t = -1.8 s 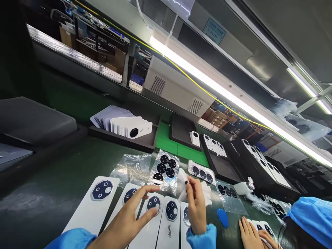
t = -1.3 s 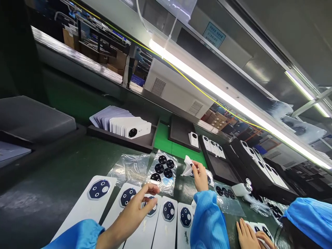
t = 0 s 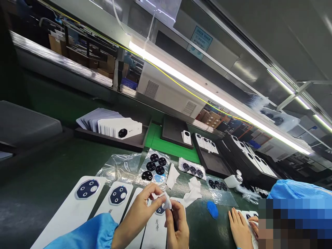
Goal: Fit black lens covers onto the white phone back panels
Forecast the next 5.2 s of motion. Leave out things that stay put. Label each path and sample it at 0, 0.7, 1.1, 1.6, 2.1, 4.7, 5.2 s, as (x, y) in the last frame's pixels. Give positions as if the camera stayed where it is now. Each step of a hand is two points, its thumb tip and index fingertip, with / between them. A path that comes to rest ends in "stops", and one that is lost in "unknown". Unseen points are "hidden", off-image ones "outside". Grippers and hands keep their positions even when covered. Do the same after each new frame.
small white wipe: (167, 201) (159, 209) (159, 212) (164, 211) (183, 206) hidden (188, 199)
black stick tool: (174, 220) (167, 226) (162, 230) (163, 228) hidden hidden hidden
left hand: (166, 194)/(161, 201) (167, 200)/(160, 209) (167, 214)/(159, 215) (169, 206)/(172, 211) (188, 207)/(190, 208) (243, 177)/(243, 171) (200, 196)/(191, 211)
right hand: (168, 207)/(165, 201) (165, 210)/(161, 213) (164, 212)/(155, 206) (166, 211)/(160, 217) (186, 215)/(179, 204) unknown

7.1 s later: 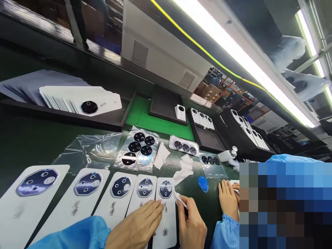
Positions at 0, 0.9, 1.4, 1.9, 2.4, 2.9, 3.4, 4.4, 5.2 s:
small white wipe: (178, 197) (167, 196) (168, 195) (170, 192) (165, 190) (165, 191) (166, 191) (147, 192) (150, 198)
left hand: (156, 222)/(164, 213) (153, 215)/(162, 208) (152, 213)/(162, 208) (152, 213)/(162, 207) (153, 214)/(161, 209) (153, 212)/(161, 208) (151, 211)/(162, 208) (130, 216)/(143, 208) (126, 211)/(142, 206)
right hand: (180, 200)/(176, 200) (172, 197)/(169, 198) (171, 197)/(169, 197) (173, 195)/(170, 195) (168, 192)/(165, 193) (168, 195)/(164, 192) (168, 195)/(165, 194) (153, 192)/(150, 194) (200, 151)/(195, 155)

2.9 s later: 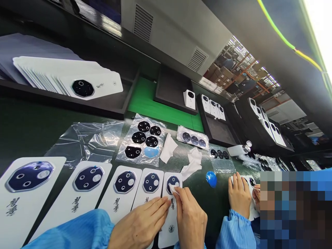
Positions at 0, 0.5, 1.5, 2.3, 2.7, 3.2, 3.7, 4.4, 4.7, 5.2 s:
small white wipe: (173, 188) (174, 188) (154, 192) (157, 191) (155, 184) (156, 182) (153, 186) (116, 190) (115, 190) (117, 188)
left hand: (161, 215)/(169, 208) (159, 214)/(170, 208) (136, 220)/(150, 208) (131, 216)/(149, 207) (130, 218)/(147, 206) (136, 217)/(147, 208) (120, 227)/(140, 214) (80, 230)/(111, 211) stops
right hand: (177, 194)/(172, 189) (177, 194)/(173, 191) (162, 194)/(157, 192) (214, 147)/(207, 151) (218, 149)/(210, 152) (235, 152)/(216, 157) (232, 154)/(215, 157) (127, 187)/(132, 188) (116, 192)/(124, 192) (120, 190)/(125, 191)

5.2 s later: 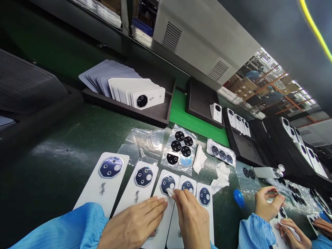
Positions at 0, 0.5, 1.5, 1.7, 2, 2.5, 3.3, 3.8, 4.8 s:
small white wipe: (171, 192) (168, 186) (169, 184) (158, 188) (143, 183) (141, 182) (141, 177) (135, 175) (133, 176)
left hand: (160, 221)/(168, 211) (161, 220)/(167, 210) (159, 217)/(165, 211) (150, 224)/(160, 214) (120, 213)/(140, 202) (122, 211)/(138, 200) (118, 209)/(138, 200) (119, 211)/(137, 201) (112, 220)/(133, 205)
right hand: (179, 196)/(174, 196) (173, 189)/(171, 190) (176, 187)/(173, 187) (165, 190)/(162, 189) (150, 184)/(148, 186) (148, 186)/(146, 185) (144, 181)/(146, 180) (140, 181)/(142, 178) (140, 177)/(141, 177)

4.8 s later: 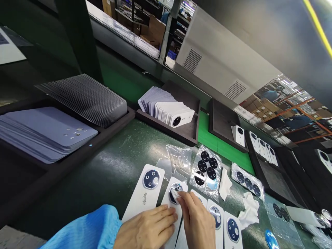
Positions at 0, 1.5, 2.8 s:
small white wipe: (175, 194) (149, 186) (148, 177)
left hand: (174, 235)/(177, 224) (143, 220)/(151, 207) (142, 217)/(150, 206)
right hand: (185, 197)/(179, 196) (159, 187)/(154, 188) (156, 179)/(152, 181)

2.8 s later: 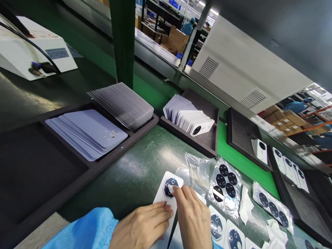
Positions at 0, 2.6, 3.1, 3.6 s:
right hand: (181, 192)/(174, 193) (260, 214)/(256, 213) (212, 157)/(213, 153) (218, 150)/(219, 149)

